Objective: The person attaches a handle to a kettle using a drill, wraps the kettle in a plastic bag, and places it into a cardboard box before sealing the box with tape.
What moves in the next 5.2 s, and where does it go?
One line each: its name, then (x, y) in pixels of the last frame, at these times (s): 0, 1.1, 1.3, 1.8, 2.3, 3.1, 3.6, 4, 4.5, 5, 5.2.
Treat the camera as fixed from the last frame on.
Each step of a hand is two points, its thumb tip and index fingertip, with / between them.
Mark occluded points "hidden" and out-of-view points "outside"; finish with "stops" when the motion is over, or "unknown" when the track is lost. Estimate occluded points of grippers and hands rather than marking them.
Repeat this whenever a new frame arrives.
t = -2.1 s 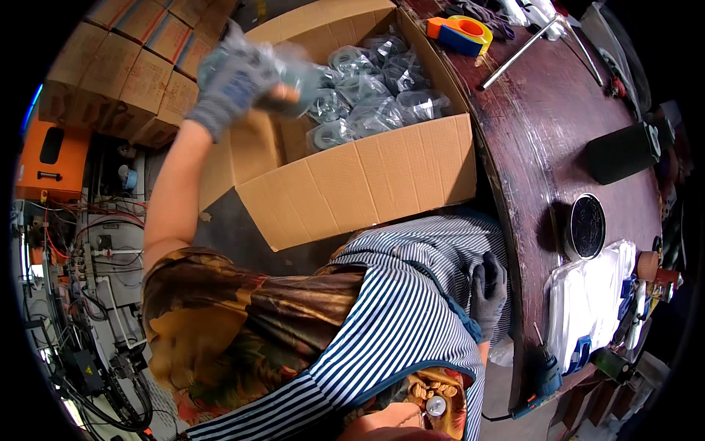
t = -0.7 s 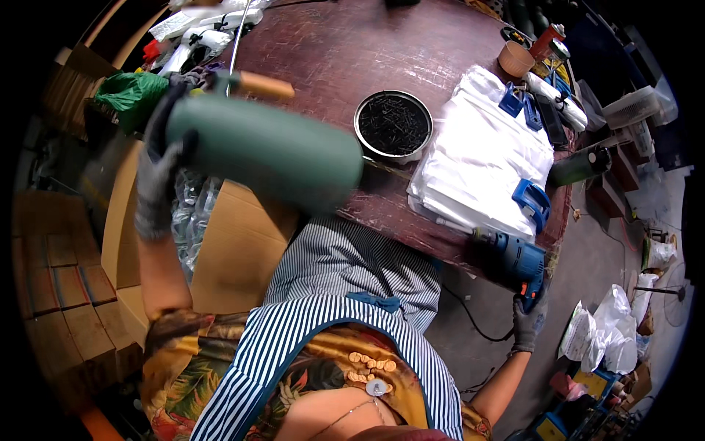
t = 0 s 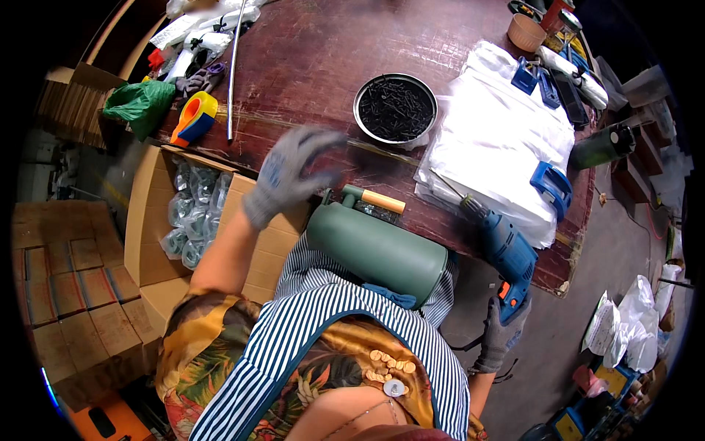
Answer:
green kettle with wooden handle: (377, 249) (377, 249) (377, 249) (377, 249) (377, 249) (373, 259) (375, 264) (373, 261) (369, 256) (369, 268) (358, 273)
blue electric drill: (507, 249) (478, 239) (477, 240) (476, 239) (475, 241) (505, 264) (503, 254) (481, 231) (479, 231) (508, 245) (545, 250)
small black screw: hidden (370, 155) (378, 164) (380, 166) (381, 163) (411, 224) (411, 226) hidden hidden hidden hidden
left hand: (337, 183)/(345, 145) (362, 156)/(369, 151) (372, 157)/(377, 158) (375, 160)/(379, 167) (377, 159)/(382, 161) (363, 212)/(374, 192) (363, 212)/(376, 193) (368, 189)/(379, 177) (355, 167)/(373, 182) (365, 246)/(370, 208) (359, 255)/(351, 231)
right hand: (498, 301)/(530, 292) (471, 292)/(505, 280) (470, 292)/(504, 280) (469, 294)/(505, 281) (494, 288)/(487, 275) (538, 298)/(516, 300) (543, 289)/(520, 295) (537, 270)/(512, 274) (528, 268)/(498, 276) (540, 269)/(533, 269) (566, 270)/(566, 263)

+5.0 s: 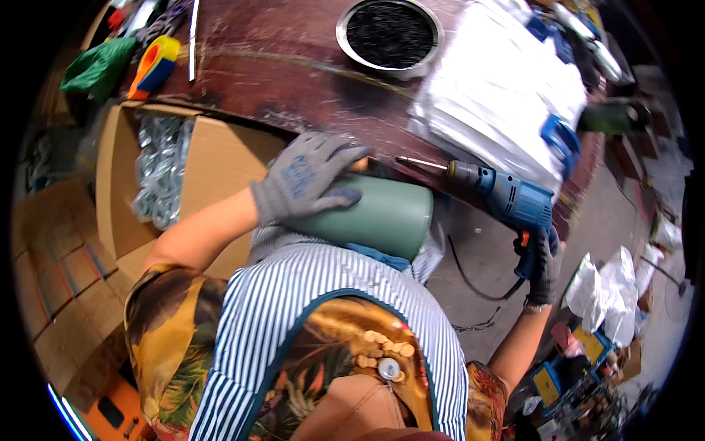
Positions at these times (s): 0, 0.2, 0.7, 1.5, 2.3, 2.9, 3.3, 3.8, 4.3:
green kettle with wooden handle: (355, 214) (343, 220) (350, 154) (383, 193) (416, 192) (416, 192) (416, 192) (416, 192) (386, 181)
blue electric drill: (517, 202) (550, 208) (560, 215) stops
clear plastic bag: hidden hidden (511, 88) (508, 82) (527, 87) (524, 104) (445, 164) (388, 119) (387, 169)
left hand: (351, 192)/(357, 147) (346, 203)/(335, 175) (422, 221)/(432, 219) (390, 140)/(426, 128) (507, 57)/(503, 56) (502, 45)/(500, 44) (406, 170)/(412, 151) (317, 138)/(317, 124) (290, 223)/(311, 215)
right hand: (541, 229)/(532, 226) (564, 233)/(564, 225) (585, 228)/(600, 228) (498, 63)/(518, 73) (582, 102)/(577, 95) (584, 136)/(575, 123) (480, 236)/(484, 231) (453, 182)/(456, 172) (434, 191)/(448, 174)

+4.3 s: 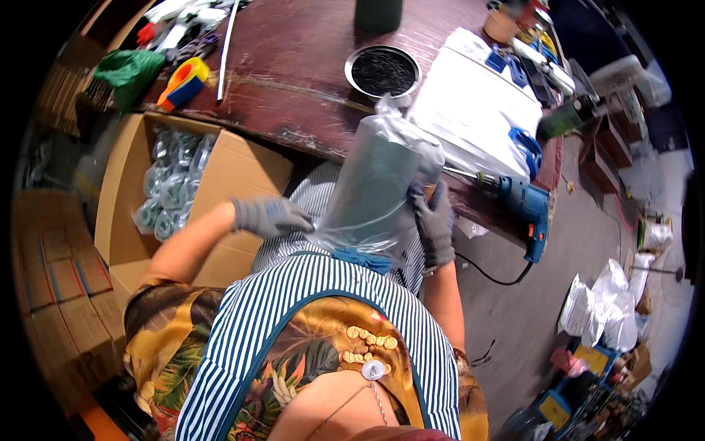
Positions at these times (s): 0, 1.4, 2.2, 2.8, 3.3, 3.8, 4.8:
green kettle with wooden handle: (377, 187) (166, 246) (167, 231) (167, 209) hidden hidden hidden
green kettle with wooden handle: (378, 13) (378, 13) outside (352, 205) stops
blue electric drill: (523, 200) (523, 200) (520, 216) (473, 197) (468, 206) (470, 205) (460, 195)
clear plastic bag: (377, 182) (168, 247) (167, 231) (167, 209) hidden hidden hidden
left hand: (293, 226)/(311, 220) (166, 219)/(163, 202) outside (301, 212)/(298, 159) (390, 70)/(392, 59) (385, 65)/(386, 57) (361, 123)/(362, 127)
right hand: (417, 198)/(427, 186) (345, 226)/(345, 204) (519, 257)/(544, 242) (470, 250)/(497, 237) (464, 255)/(487, 242) (464, 254)/(491, 241) (458, 248)/(476, 235)

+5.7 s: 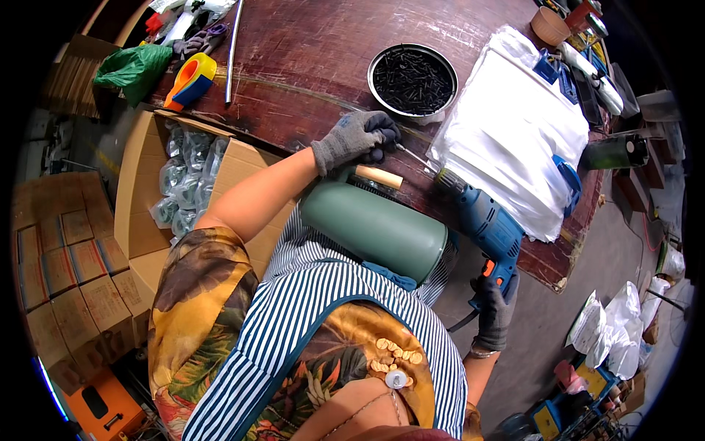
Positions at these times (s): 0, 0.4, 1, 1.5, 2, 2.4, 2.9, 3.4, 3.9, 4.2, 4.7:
green kettle with wooden handle: (373, 228) (373, 228) (373, 228) (373, 228) (373, 228) (373, 233) (370, 215) (370, 213) (356, 241) (379, 204) (401, 212)
blue electric drill: (489, 224) (487, 224) (487, 223) (490, 223) (493, 228) (512, 248) (491, 233) (487, 232) (545, 242) (554, 236) (557, 245)
small black screw: (394, 143) (393, 138) (398, 134) (395, 136) (401, 143) (405, 191) hidden hidden hidden hidden hidden
left hand: (394, 134)/(394, 138) (388, 128)/(389, 134) (391, 127)/(393, 134) (394, 128)/(391, 139) (377, 146)/(373, 116) (365, 187)/(374, 167) (358, 141)/(375, 133) (361, 147)/(372, 150) (350, 206)/(342, 191) (411, 248)/(418, 239) (443, 273)/(490, 263)
right hand: (493, 277)/(504, 260) (496, 274)/(499, 261) (495, 274)/(499, 260) (505, 268)/(500, 256) (519, 268)/(497, 262) (541, 275)/(519, 276) (525, 257)/(498, 259) (519, 256)/(491, 256) (555, 266)/(559, 254) (579, 248)/(589, 237) (514, 146)/(514, 149)

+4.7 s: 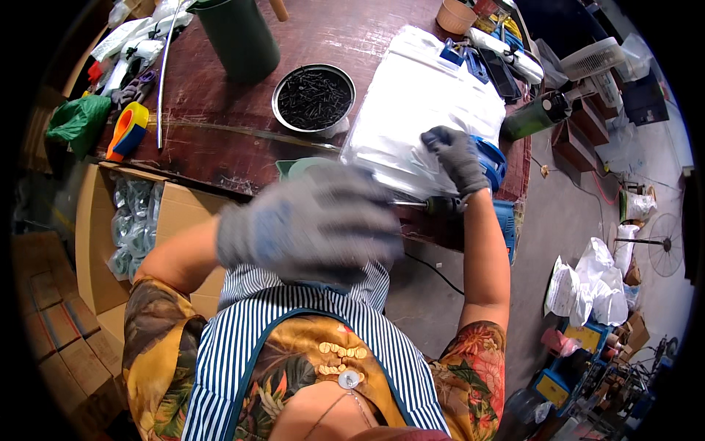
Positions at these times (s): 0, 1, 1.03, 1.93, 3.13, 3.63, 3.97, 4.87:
green kettle with wooden handle: (308, 182) (308, 182) (308, 182) (308, 182) (106, 316) (113, 304) stops
clear plastic bag: (424, 116) (428, 121) (423, 119) (324, 220) (104, 315) (111, 304) stops
large cardboard box: (152, 237) (152, 237) (152, 237) (152, 237) (152, 237) (152, 237) (139, 276) (137, 287)
left hand: (352, 265)/(392, 244) (408, 102)/(410, 102) (404, 97)/(407, 99) (263, 282)/(266, 271) (124, 295)/(121, 292) (121, 326)/(115, 322) (177, 389)/(177, 373) (154, 367)/(153, 355)
right hand: (423, 135)/(425, 139) (482, 116)/(479, 109) (477, 116)/(474, 108) (358, 301)/(361, 285) (285, 236)/(275, 215) (242, 248)/(229, 228) (226, 229)/(208, 211) (224, 188)/(221, 169)

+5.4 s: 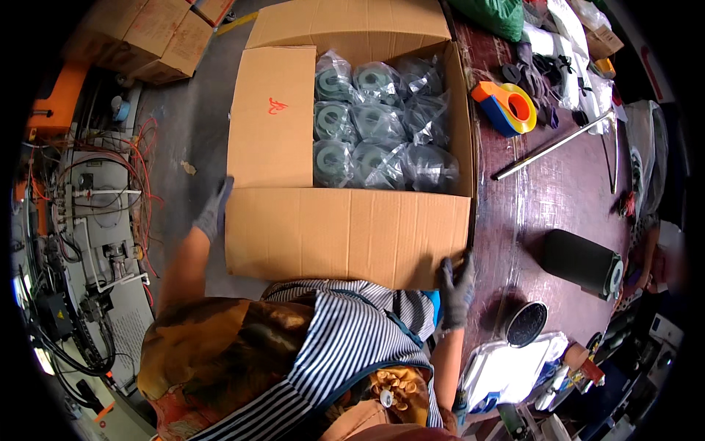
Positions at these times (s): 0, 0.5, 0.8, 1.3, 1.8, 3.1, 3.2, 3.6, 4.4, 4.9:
large cardboard box: (352, 143) (333, 141) (335, 142) (320, 141) (320, 145) (308, 146) (305, 144) (318, 155) stops
orange and blue tape dispenser with yellow tape: (504, 108) (504, 108) (504, 108) (504, 108) (504, 108) (504, 108) (504, 108) (504, 108) (441, 83) (409, 83)
left hand: (231, 181)/(233, 179) (206, 173)/(203, 174) (203, 169)/(204, 172) (166, 148)/(172, 145) (160, 129)/(167, 129) (234, 144)/(227, 120) (221, 114)/(204, 95) (248, 87)/(228, 72) (249, 91)/(231, 76) (255, 82)/(238, 72)
right hand: (449, 261)/(470, 249) (428, 251)/(412, 255) (422, 223)/(412, 219) (369, 263)/(358, 256) (342, 281)/(348, 275) (451, 136)/(432, 134) (404, 165)/(409, 147) (496, 131)/(528, 120) (429, 84)/(452, 89) (394, 80)/(419, 81)

